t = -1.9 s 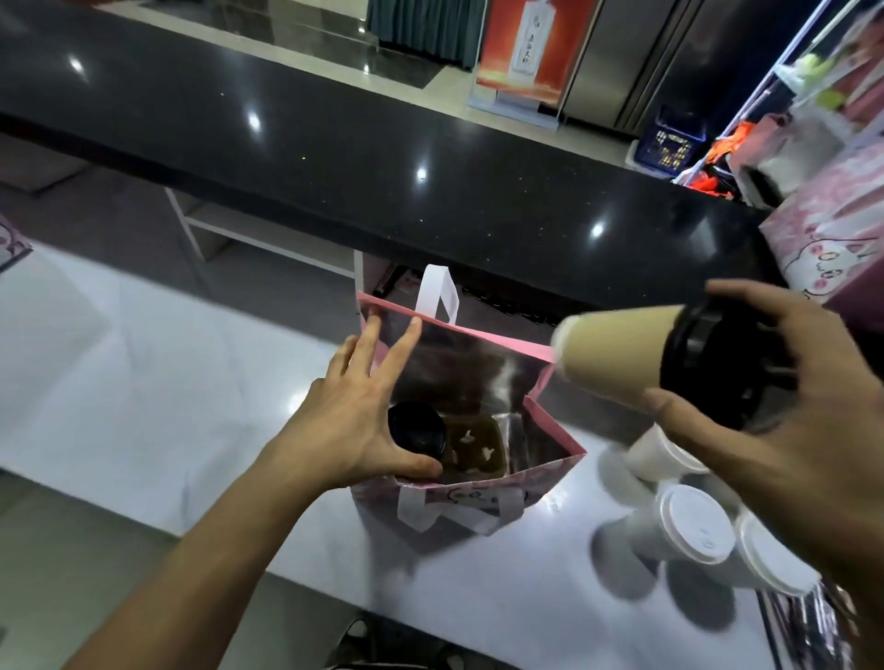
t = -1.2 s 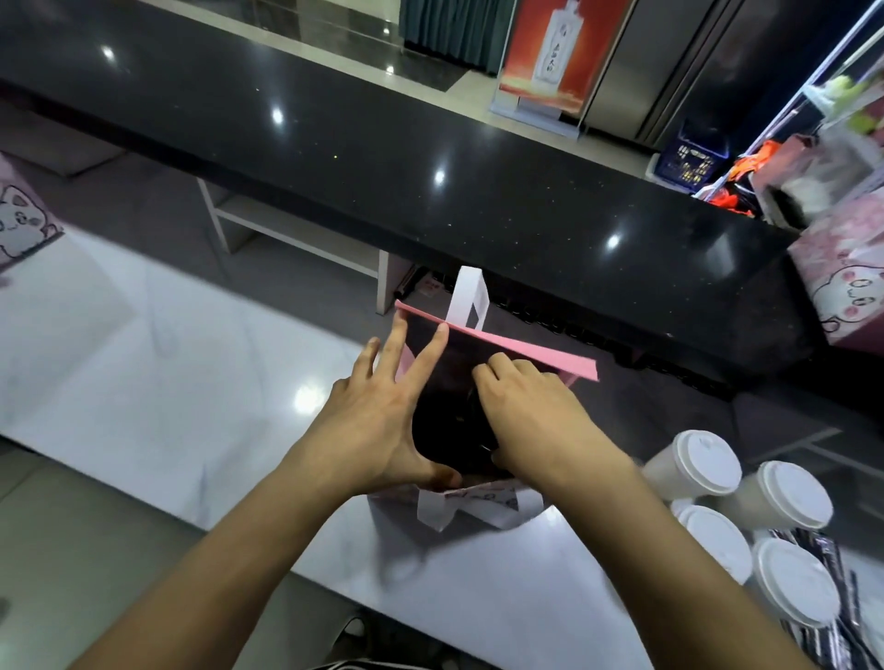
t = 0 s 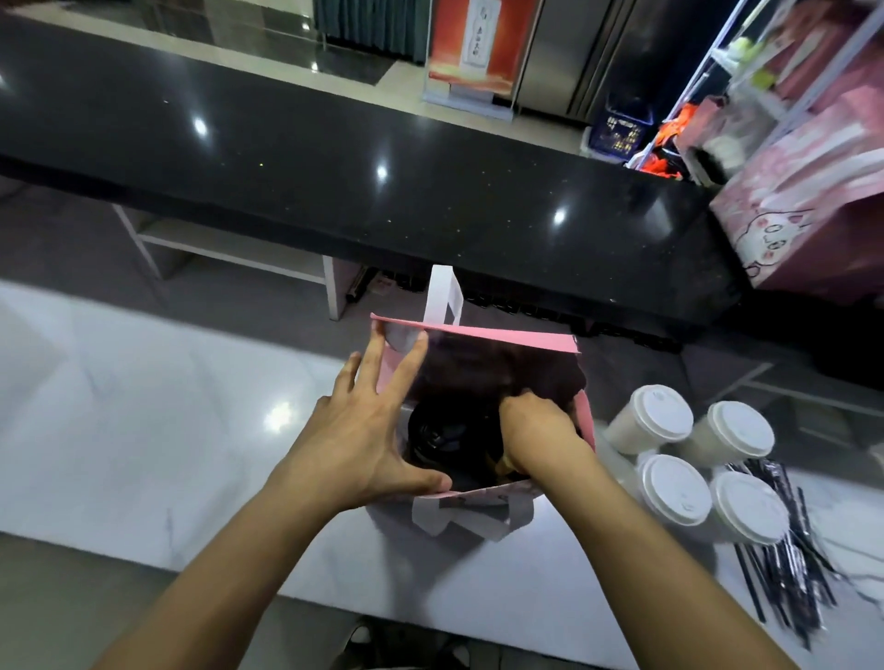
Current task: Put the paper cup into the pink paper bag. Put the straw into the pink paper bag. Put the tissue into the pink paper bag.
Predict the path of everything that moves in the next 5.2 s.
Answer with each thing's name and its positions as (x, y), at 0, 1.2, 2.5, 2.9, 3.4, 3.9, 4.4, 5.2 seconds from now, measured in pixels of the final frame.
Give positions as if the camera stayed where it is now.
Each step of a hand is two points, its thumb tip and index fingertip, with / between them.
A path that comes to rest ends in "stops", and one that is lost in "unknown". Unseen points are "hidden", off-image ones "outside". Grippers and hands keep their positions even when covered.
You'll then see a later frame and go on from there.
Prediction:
black wrapped straws: hidden hidden (791, 499) (835, 492) (827, 372) hidden hidden hidden
left hand: (456, 483)/(427, 329) (514, 430)/(511, 336) (583, 449)/(553, 436) (574, 451)/(556, 442) (504, 377)/(511, 365) (500, 432)/(507, 316) (514, 414)/(513, 327) (750, 533)/(752, 501)
right hand: (509, 456)/(512, 415) (599, 406)/(595, 383) (779, 523)/(785, 523) (837, 485)/(836, 488) (755, 368)/(757, 361) (544, 391)/(526, 381) (533, 374)/(532, 361) (815, 523)/(805, 494)

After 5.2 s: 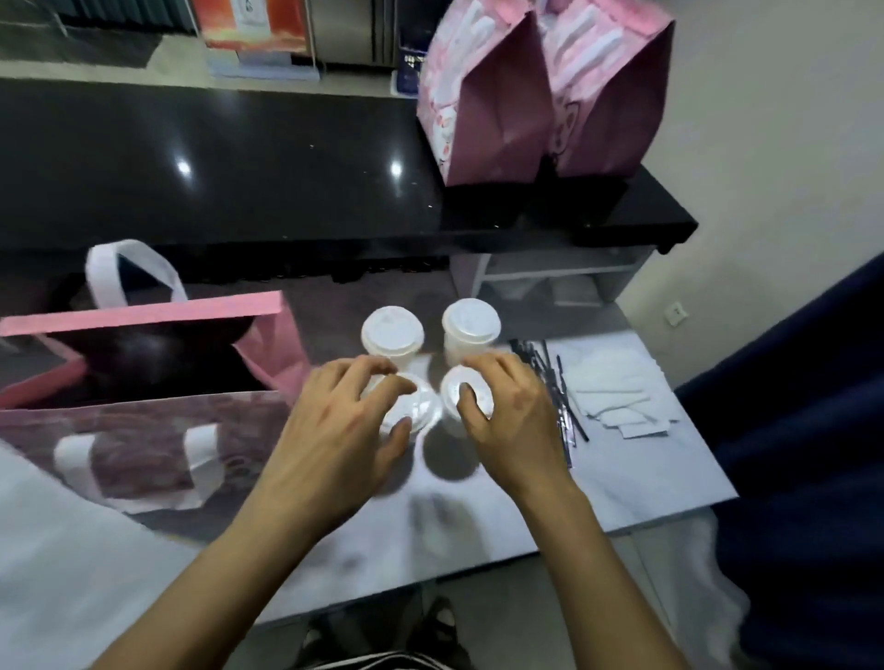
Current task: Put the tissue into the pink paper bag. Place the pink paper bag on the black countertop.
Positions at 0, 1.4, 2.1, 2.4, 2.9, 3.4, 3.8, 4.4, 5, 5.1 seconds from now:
white tissue: (615, 384) (615, 382) (636, 345) (573, 385) (399, 401) (224, 301) (41, 363) (113, 397) stops
left hand: (399, 424)/(401, 393) (534, 445)/(528, 430) (533, 440)/(529, 423) (560, 414)/(529, 366) (382, 398)/(376, 391) (73, 366)/(68, 352) (105, 433)/(80, 304) (90, 378)/(82, 318) (16, 434)/(45, 376) (40, 416)/(61, 371)
right hand: (471, 390)/(465, 367) (604, 399)/(594, 390) (654, 340)/(648, 338) (588, 347)/(586, 328) (418, 387)/(407, 376) (258, 260)/(240, 255) (121, 338)/(109, 345) (213, 330)/(227, 342) (241, 433)/(214, 376) (253, 410)/(221, 365)

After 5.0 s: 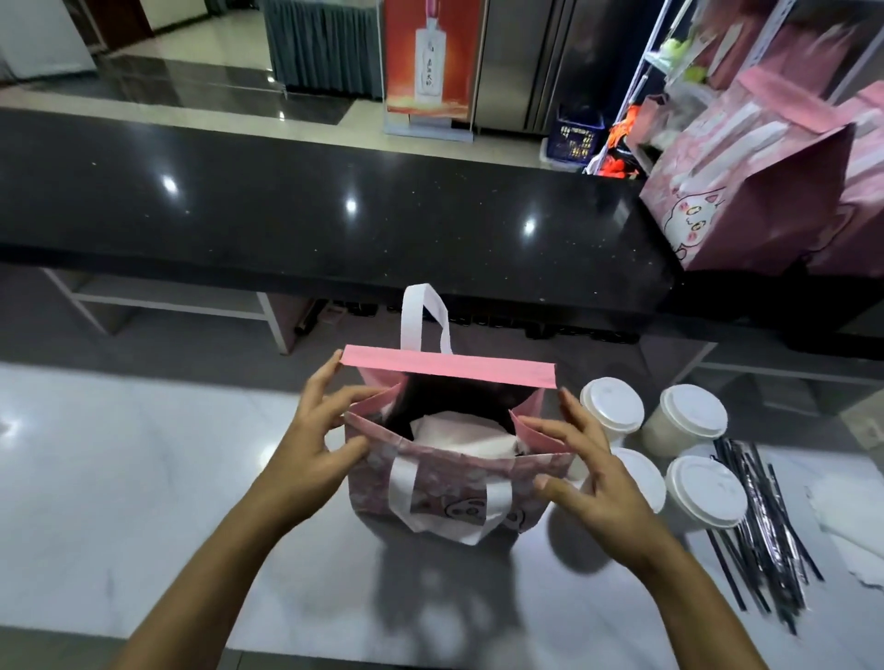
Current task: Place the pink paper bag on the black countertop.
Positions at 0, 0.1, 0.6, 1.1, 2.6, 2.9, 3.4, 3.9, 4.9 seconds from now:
pink cat-print bag with white handles: (449, 445) (453, 443) (456, 435) (452, 441) (446, 467) (448, 465) (465, 370) (654, 195) (673, 175)
left hand: (371, 440)/(393, 395) (375, 426)/(397, 392) (388, 391)/(388, 368) (373, 385)/(354, 371) (404, 416)/(374, 417) (370, 411)/(365, 406) (371, 278)/(368, 243) (570, 219)/(571, 158) (629, 204)/(643, 173)
right hand: (530, 484)/(521, 426) (533, 462)/(521, 415) (532, 406)/(521, 386) (537, 403)/(555, 395) (483, 408)/(500, 405) (537, 407)/(534, 401) (601, 298)/(596, 287) (819, 119)/(817, 115) (700, 233)/(758, 180)

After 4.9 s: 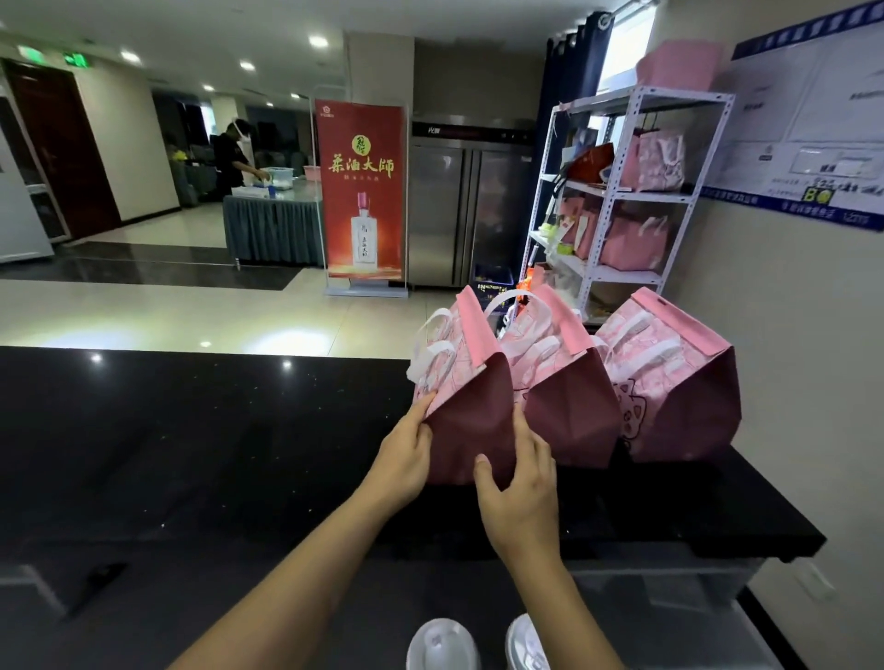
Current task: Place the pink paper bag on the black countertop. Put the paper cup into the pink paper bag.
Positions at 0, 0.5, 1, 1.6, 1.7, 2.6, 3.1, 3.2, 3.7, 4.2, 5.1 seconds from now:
left hand: (422, 426)/(436, 393) (419, 473)/(409, 422) outside/(203, 626) outside outside unknown
right hand: (481, 459)/(520, 406) (492, 481)/(515, 430) (288, 640)/(292, 575) outside outside outside outside outside outside outside outside

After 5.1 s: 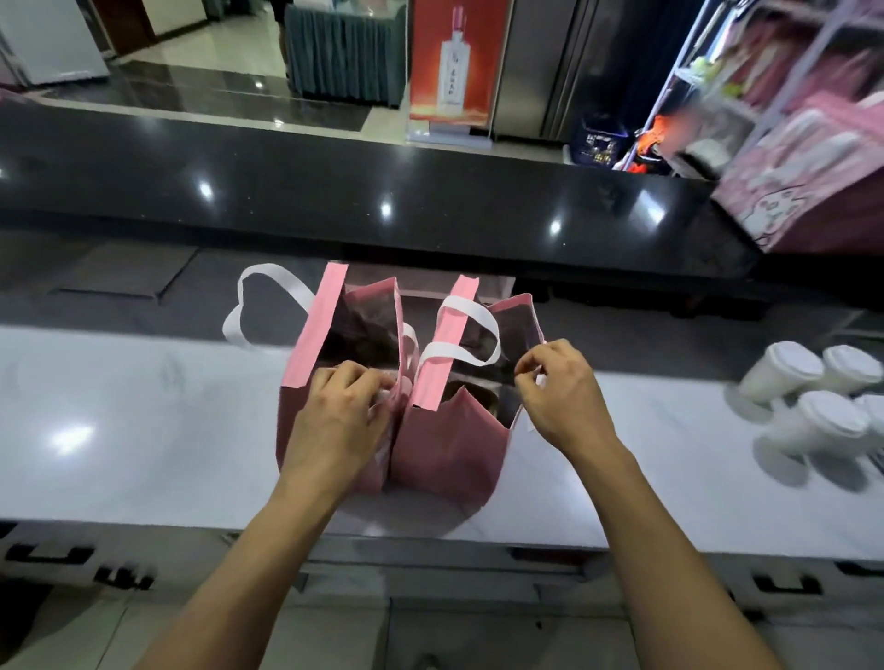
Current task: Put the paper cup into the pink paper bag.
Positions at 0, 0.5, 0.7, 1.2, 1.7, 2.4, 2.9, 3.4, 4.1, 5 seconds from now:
pink cat-print bag with white handles: (467, 401) (513, 420) (575, 438) (724, 450) (752, 409) (770, 389) (781, 379) stops
pink cat-print bag with white handles: (345, 373) (328, 384) stops
white lidded paper cup: (815, 424) (815, 424) (815, 424) (815, 424) (815, 424) (815, 424) (848, 398) (872, 319) (782, 412) outside
left hand: (394, 399)/(391, 387) (530, 396)/(526, 396) (627, 422)/(598, 423) (715, 430)/(698, 388) (685, 384)/(710, 368) (810, 401)/(732, 340) (808, 418)/(744, 326) (799, 421)/(745, 310) (801, 431)/(731, 322) (835, 428)/(719, 332)
right hand: (523, 373)/(519, 374) (585, 402)/(568, 385) (653, 416)/(633, 401) (817, 434)/(794, 418) (845, 389)/(822, 374) (868, 373)/(865, 365) (837, 420)/(829, 377) (834, 363)/(826, 289) (772, 444)/(724, 393) (845, 318)/(833, 311)

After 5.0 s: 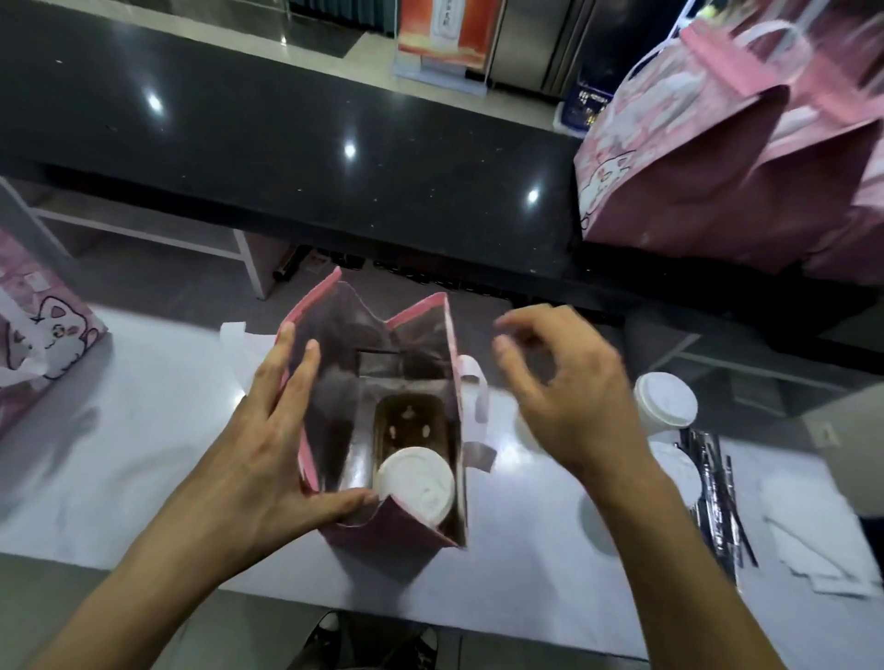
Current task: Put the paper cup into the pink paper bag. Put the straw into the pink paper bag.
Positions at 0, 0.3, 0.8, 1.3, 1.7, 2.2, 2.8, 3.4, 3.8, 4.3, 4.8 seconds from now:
pink cat-print bag with white handles: (384, 414) (384, 414) (384, 414) (384, 414) (384, 414) (384, 414) (414, 421) (420, 434) (410, 408) stops
white lidded paper cup: (578, 391) (577, 391) (571, 336) (382, 394) (403, 406) (413, 415) (428, 423) (428, 423) hidden hidden hidden
left hand: (381, 514)/(318, 338) (384, 508)/(320, 336) (386, 497)/(318, 335) (374, 490)/(298, 328) (370, 498)/(298, 331) (373, 487)/(349, 336) (365, 454)/(373, 352) (357, 405)/(347, 340) (495, 498)/(505, 454) (668, 635)/(658, 586) (696, 632)/(679, 587)
right hand: (503, 343)/(502, 330) (556, 409)/(599, 359) (551, 358)/(606, 302) (380, 430)/(385, 349) (405, 430)/(415, 360) (392, 391)/(433, 375) (512, 336)/(521, 323) (466, 378)/(468, 352) (552, 443)/(559, 405) (730, 567)/(732, 555) (726, 520)/(729, 526)

